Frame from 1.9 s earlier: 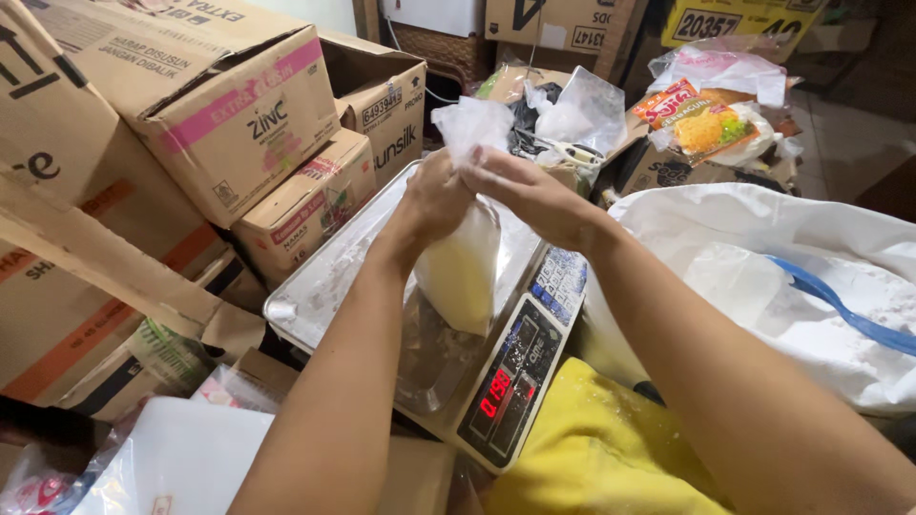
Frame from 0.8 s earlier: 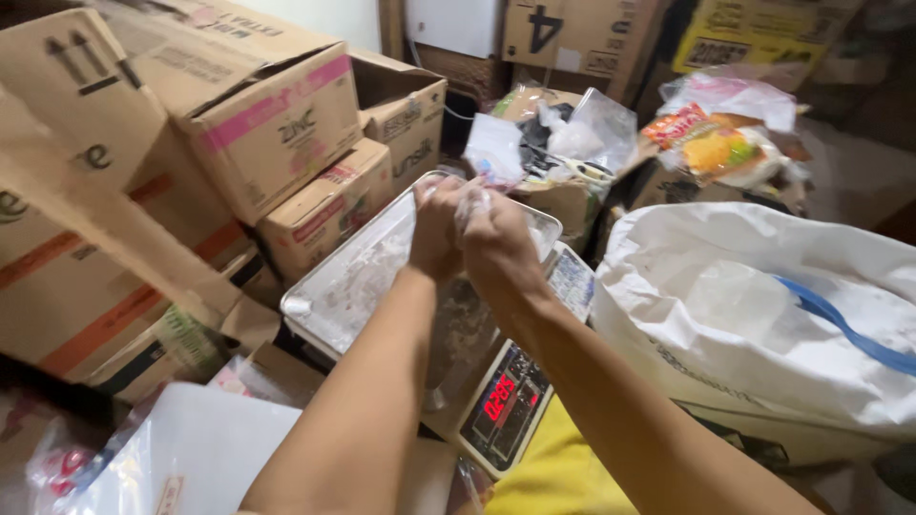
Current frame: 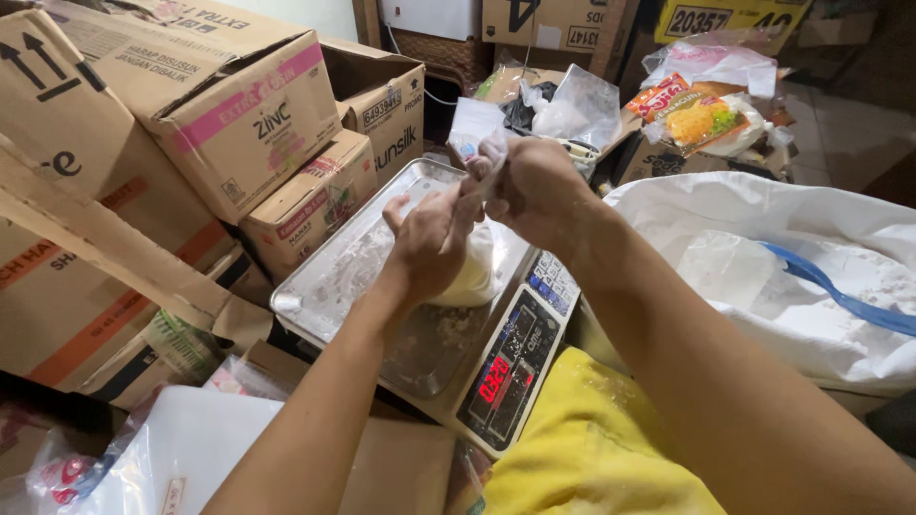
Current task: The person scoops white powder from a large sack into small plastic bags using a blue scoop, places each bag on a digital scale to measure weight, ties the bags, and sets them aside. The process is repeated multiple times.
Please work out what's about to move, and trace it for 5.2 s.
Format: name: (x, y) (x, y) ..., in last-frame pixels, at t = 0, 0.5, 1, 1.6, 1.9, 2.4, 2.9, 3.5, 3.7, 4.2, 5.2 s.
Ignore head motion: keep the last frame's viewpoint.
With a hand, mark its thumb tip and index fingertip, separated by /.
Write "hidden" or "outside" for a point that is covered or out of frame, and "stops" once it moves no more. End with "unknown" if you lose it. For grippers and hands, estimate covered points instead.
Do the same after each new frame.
small plastic bag of white powder: (468, 269) (469, 244) (455, 232) (458, 240) (459, 252) (462, 244) (466, 252) (457, 248) (462, 243) (455, 247) (485, 223)
left hand: (469, 192)/(485, 210) (511, 129)/(505, 137) (476, 95)/(476, 73) (493, 157)/(503, 172) (487, 176)/(493, 199) (494, 143)/(495, 181) (502, 171)/(506, 203) (490, 149)/(496, 181) (501, 162)/(502, 172) (485, 165)/(491, 181) (500, 185)/(507, 171)
right hand: (496, 150)/(481, 153) (513, 78)/(496, 106) (479, 142)/(474, 148) (501, 120)/(472, 129) (523, 126)/(507, 129) (516, 131)/(503, 146) (537, 131)/(521, 131) (491, 133)/(501, 134) (491, 115)/(494, 131) (486, 142)/(452, 97) (545, 185)/(528, 192)

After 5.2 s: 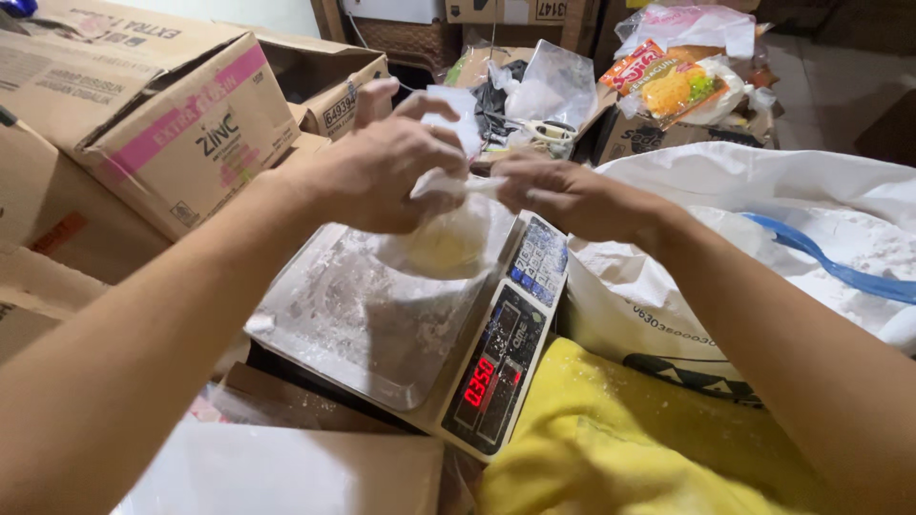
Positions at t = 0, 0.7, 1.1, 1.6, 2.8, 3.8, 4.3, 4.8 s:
small plastic bag of white powder: (448, 237) (577, 142) (486, 192) (443, 243) (424, 269) (443, 270) (427, 276) (415, 260)
left hand: (458, 196)/(465, 180) (498, 108)/(500, 118) (482, 88)/(487, 89) (445, 155)/(437, 146) (388, 200)/(376, 185) (414, 212)/(412, 200) (394, 201)/(381, 164) (390, 158)/(383, 123)
right hand: (508, 191)/(492, 198) (510, 145)/(495, 135) (489, 115)/(486, 123) (449, 118)/(440, 145) (403, 204)/(406, 199) (431, 216)/(420, 201) (419, 223)/(416, 191) (403, 202)/(403, 191)

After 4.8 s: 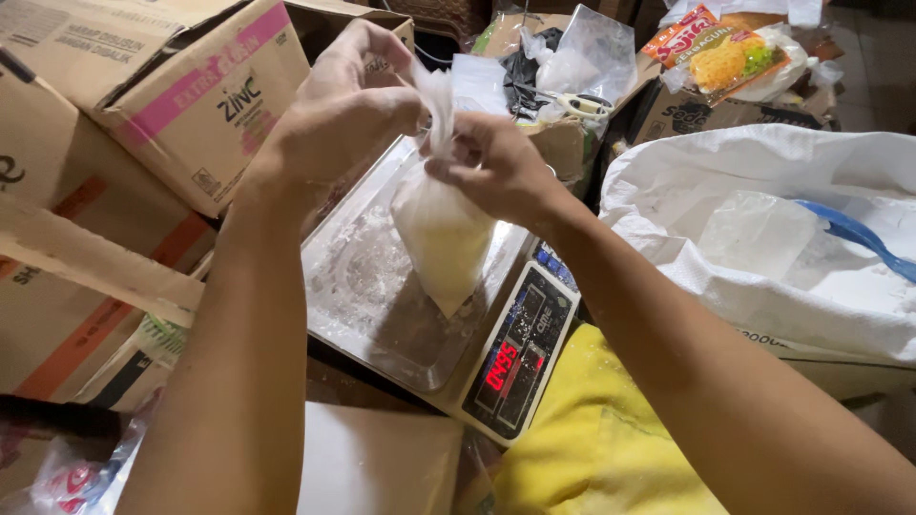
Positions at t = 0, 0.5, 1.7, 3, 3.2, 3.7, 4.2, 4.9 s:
small plastic bag of white powder: (442, 229) (456, 214) (467, 250) (465, 216) (466, 218) (448, 221) (498, 234) (467, 160)
left hand: (420, 118)/(414, 81) (445, 108)/(432, 113) (488, 124)/(479, 121) (497, 138)/(499, 123) (513, 149)/(502, 120) (494, 169)/(488, 172) (524, 151)/(526, 154) (485, 91)/(486, 90)
right hand: (431, 168)/(431, 156) (488, 71)/(481, 48) (483, 80)/(452, 108) (516, 194)/(488, 77) (506, 176)/(482, 80) (517, 161)/(536, 162) (576, 151)/(549, 151) (493, 122)/(483, 144)

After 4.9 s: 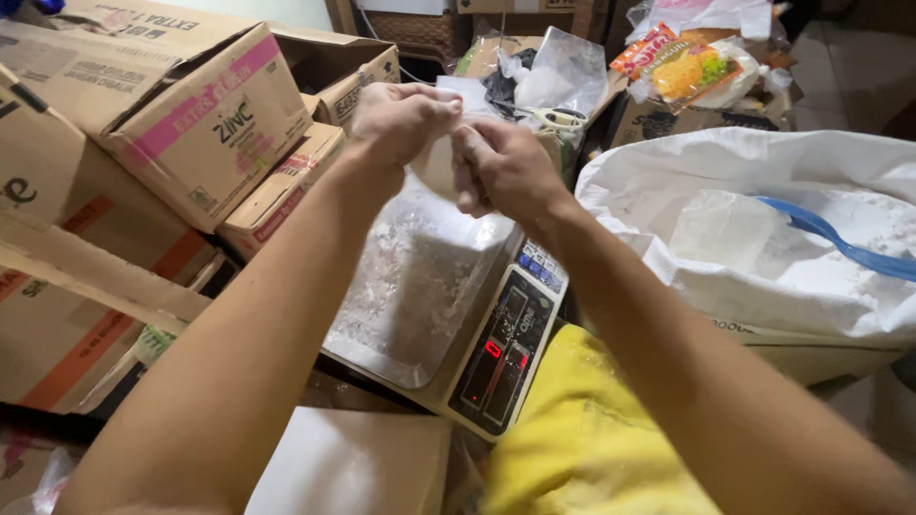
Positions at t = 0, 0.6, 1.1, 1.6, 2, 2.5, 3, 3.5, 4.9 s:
small plastic bag of white powder: (441, 169) (427, 250) (427, 258) (417, 264) (423, 257) (428, 260) (433, 254) stops
left hand: (453, 106)/(456, 105) (413, 176)/(413, 168) (380, 202)/(399, 174) (368, 177)/(338, 162) (372, 171)/(347, 152) (386, 184)/(346, 162) (388, 179)/(353, 154) (405, 183)/(403, 182) (412, 188)/(421, 183)
right hand: (462, 133)/(455, 154) (429, 161)/(421, 168) (397, 188)/(399, 178) (386, 179)/(407, 162) (391, 178)/(431, 149) (407, 189)/(434, 151) (424, 182)/(439, 151) (423, 192)/(422, 151) (416, 152)/(421, 180)

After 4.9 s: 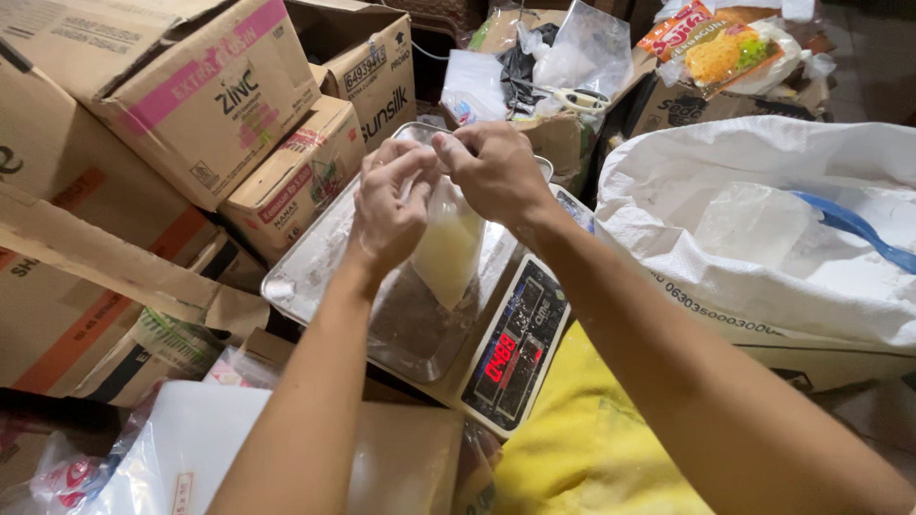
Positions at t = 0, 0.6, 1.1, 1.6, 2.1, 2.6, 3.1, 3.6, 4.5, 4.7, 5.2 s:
small plastic bag of white powder: (448, 246) (453, 252) (632, 335) outside outside outside outside outside hidden hidden hidden
left hand: (429, 175)/(438, 170) (432, 155)/(448, 154) (643, 163)/(658, 182) outside outside outside outside outside (357, 406)/(348, 379) (264, 465)/(226, 439) (224, 490)/(144, 486)
right hand: (437, 137)/(440, 167) (452, 140)/(451, 153) (720, 314)/(630, 300) outside/(860, 487) outside outside outside outside (375, 398)/(370, 380) (287, 451)/(282, 419) (226, 397)/(237, 377)

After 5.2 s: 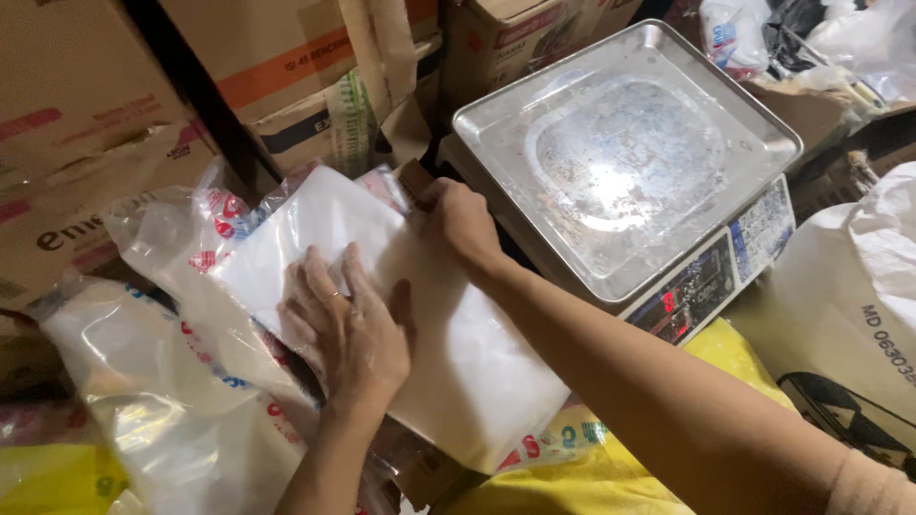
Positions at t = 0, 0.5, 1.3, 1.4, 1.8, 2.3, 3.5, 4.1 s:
empty clear plastic bag: (415, 300) (445, 288) (617, 151) (634, 153) (729, 228) (816, 273) outside (831, 358)
left hand: (401, 291)/(345, 249) (425, 258)/(393, 208) (562, 243)/(584, 290) (582, 249)/(603, 278) (718, 234)/(681, 240) (807, 290)/(757, 308) outside outside
right hand: (418, 214)/(429, 202) (439, 176)/(454, 185) (747, 149)/(695, 131) (792, 154)/(736, 128) outside (902, 280)/(848, 283) outside outside

